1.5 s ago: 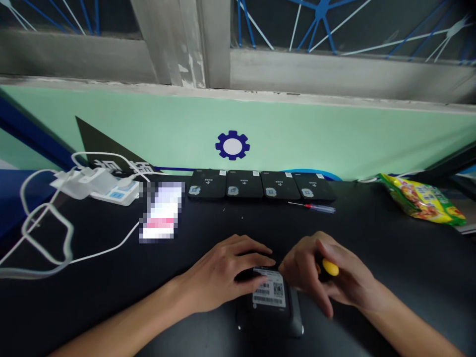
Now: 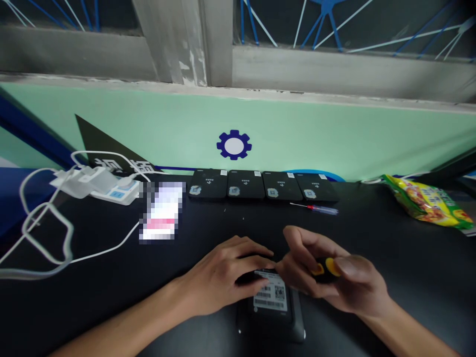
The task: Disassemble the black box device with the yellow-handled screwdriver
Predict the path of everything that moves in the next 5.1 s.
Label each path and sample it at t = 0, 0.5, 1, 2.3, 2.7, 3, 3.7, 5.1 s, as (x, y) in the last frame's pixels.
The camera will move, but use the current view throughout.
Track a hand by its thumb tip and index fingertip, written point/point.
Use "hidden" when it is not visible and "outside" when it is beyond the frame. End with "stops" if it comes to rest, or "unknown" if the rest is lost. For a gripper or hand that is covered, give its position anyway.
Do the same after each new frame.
yellow and black screwdriver: (320, 269) (339, 239) (320, 245) (315, 263) (307, 270) (303, 276) (301, 272) (309, 278)
black box device with white barcode label: (271, 305) (271, 304) (271, 303) (262, 320) stops
left hand: (268, 282)/(277, 274) (268, 282)/(280, 262) (269, 278)/(266, 254) (284, 328)/(286, 291) (282, 329)/(287, 291) (281, 325)/(282, 293) (283, 329)/(283, 291) (281, 324)/(280, 292)
right hand: (336, 254)/(314, 280) (354, 201)/(360, 270) (340, 220)/(322, 255) (321, 232)/(311, 277) (325, 259)/(299, 284) (324, 253)/(294, 297) (329, 273)/(296, 284) (326, 248)/(297, 293)

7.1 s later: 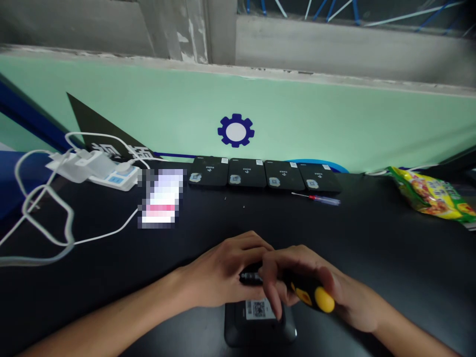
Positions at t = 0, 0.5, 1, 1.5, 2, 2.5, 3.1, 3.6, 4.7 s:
right hand: (339, 281)/(284, 325) (335, 279)/(285, 323) (338, 281)/(286, 324) (340, 283)/(286, 324) (344, 283)/(283, 326) (343, 281)/(282, 324) (340, 279)/(272, 318) (342, 278)/(271, 319) (336, 276)/(270, 314)

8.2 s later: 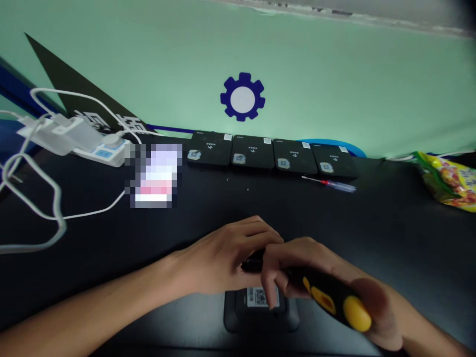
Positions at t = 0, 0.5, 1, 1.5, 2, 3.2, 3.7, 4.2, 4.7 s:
yellow and black screwdriver: (318, 292) (317, 289) (317, 289) (317, 289) (310, 298) (309, 295) (310, 303) stops
left hand: (284, 287)/(295, 259) (284, 288)/(296, 259) (283, 286)/(293, 260) (282, 288)/(294, 259) (280, 281)/(296, 258) stops

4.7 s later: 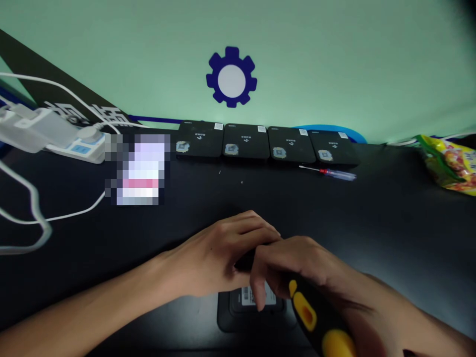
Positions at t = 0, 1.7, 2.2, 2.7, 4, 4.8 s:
yellow and black screwdriver: (306, 307) (303, 320) hidden hidden (357, 273) (364, 268)
left hand: (274, 276)/(293, 251) (281, 277)/(296, 249) (279, 271)/(298, 247) (275, 269)/(283, 265) stops
right hand: (265, 308)/(260, 318) (271, 298)/(261, 303) unknown

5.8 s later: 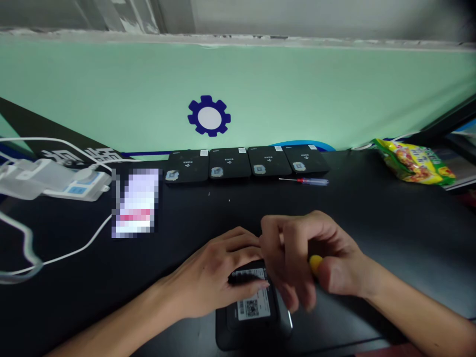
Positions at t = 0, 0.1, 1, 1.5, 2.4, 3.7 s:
yellow and black screwdriver: (310, 265) (307, 256) (297, 260) (294, 255) (291, 258) (298, 258)
right hand: (324, 282)/(304, 297) (333, 292)/(312, 270) (318, 306)/(283, 288) (331, 267)/(283, 258) (321, 250)/(273, 267) (318, 227)/(291, 274)

